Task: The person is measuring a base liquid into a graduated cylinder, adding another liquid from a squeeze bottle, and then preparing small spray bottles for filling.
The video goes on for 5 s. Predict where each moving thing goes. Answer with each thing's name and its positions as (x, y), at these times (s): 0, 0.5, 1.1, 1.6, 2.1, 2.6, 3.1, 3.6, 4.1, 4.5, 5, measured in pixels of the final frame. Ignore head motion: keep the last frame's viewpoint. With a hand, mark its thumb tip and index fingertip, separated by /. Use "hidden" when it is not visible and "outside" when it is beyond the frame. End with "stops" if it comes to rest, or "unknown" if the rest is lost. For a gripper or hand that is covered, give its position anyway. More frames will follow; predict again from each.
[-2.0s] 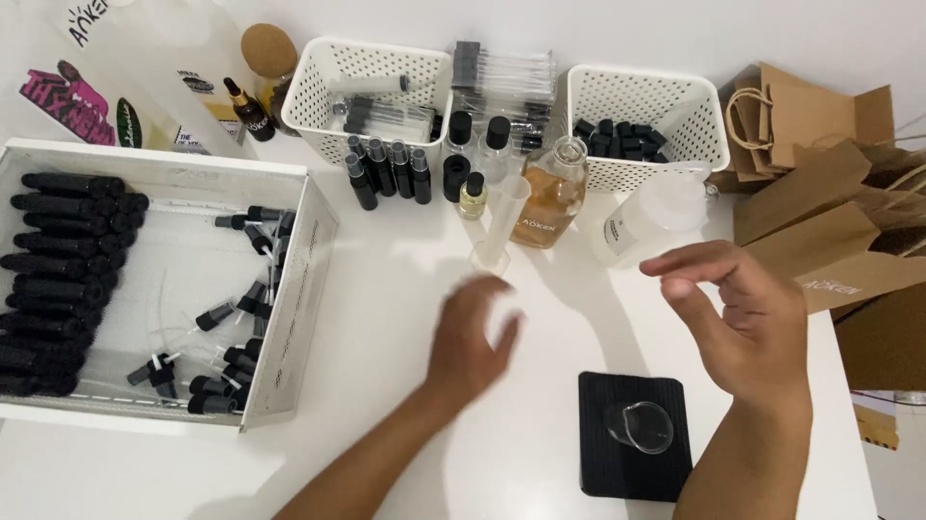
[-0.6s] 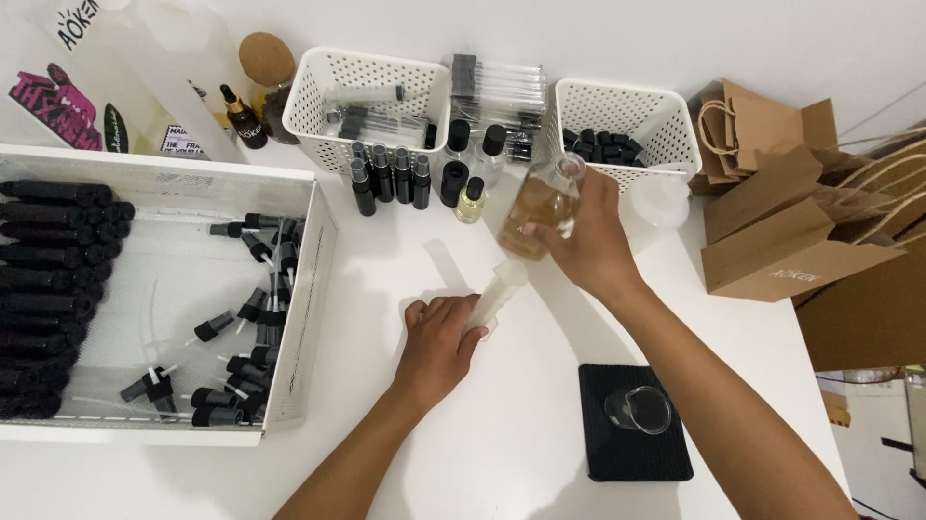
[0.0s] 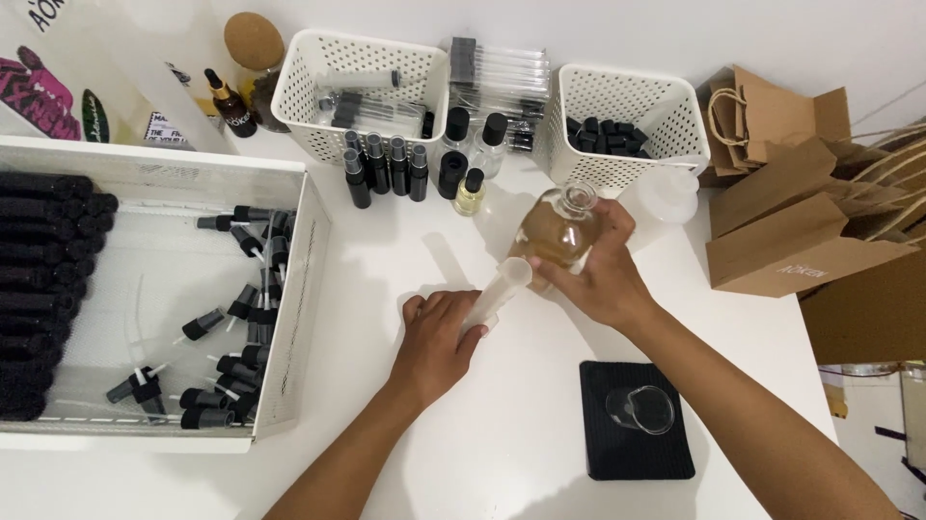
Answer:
glass bottle of amber liquid: (557, 235) (632, 281) (609, 302) (599, 303) (601, 307) (608, 306) (610, 308) (610, 308) (615, 306) stops
right hand: (534, 263)/(590, 210) (606, 321)/(657, 226) (601, 352)/(597, 262) (596, 354)/(573, 272) (597, 354)/(564, 279) (602, 354)/(560, 274) (602, 358)/(563, 276) (604, 355)/(562, 279) (604, 355)/(559, 273) stops

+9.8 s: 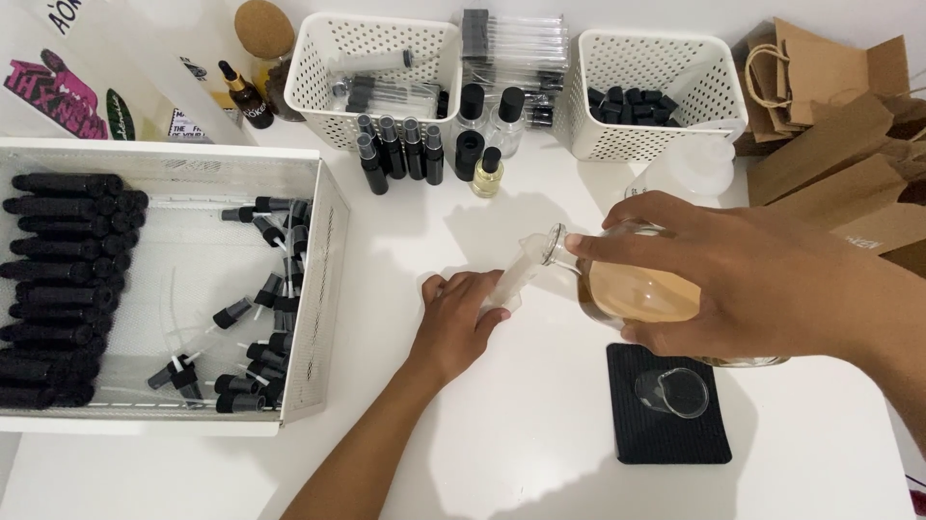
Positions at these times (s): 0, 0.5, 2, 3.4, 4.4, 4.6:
glass bottle of amber liquid: (651, 286) (652, 286) (651, 286) (606, 249) (567, 166) (569, 157)
right hand: (643, 337)/(579, 249) (641, 336)/(579, 250) (643, 336)/(579, 250) (591, 286)/(616, 183) (552, 188)/(584, 110) (563, 180)/(590, 111)

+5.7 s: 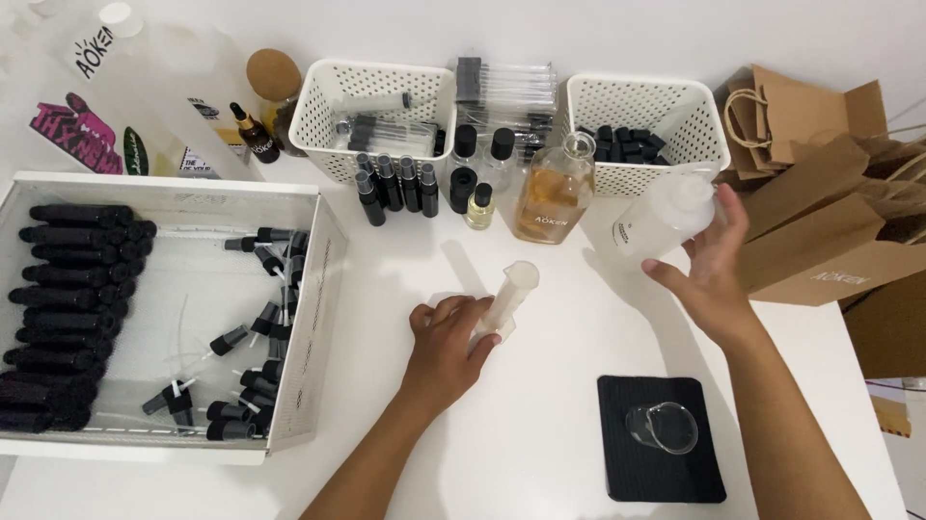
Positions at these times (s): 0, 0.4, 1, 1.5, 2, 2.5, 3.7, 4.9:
white plastic squeeze bottle: (658, 221) (662, 221) (656, 221) (656, 221) (656, 221) (656, 221) (671, 295) (673, 308)
right hand: (649, 264)/(720, 190) (638, 260)/(714, 192) (499, 364)/(498, 279) (535, 355)/(545, 256) (755, 208)/(725, 261) (709, 236)/(753, 193) (647, 352)/(705, 249) (657, 366)/(702, 255)

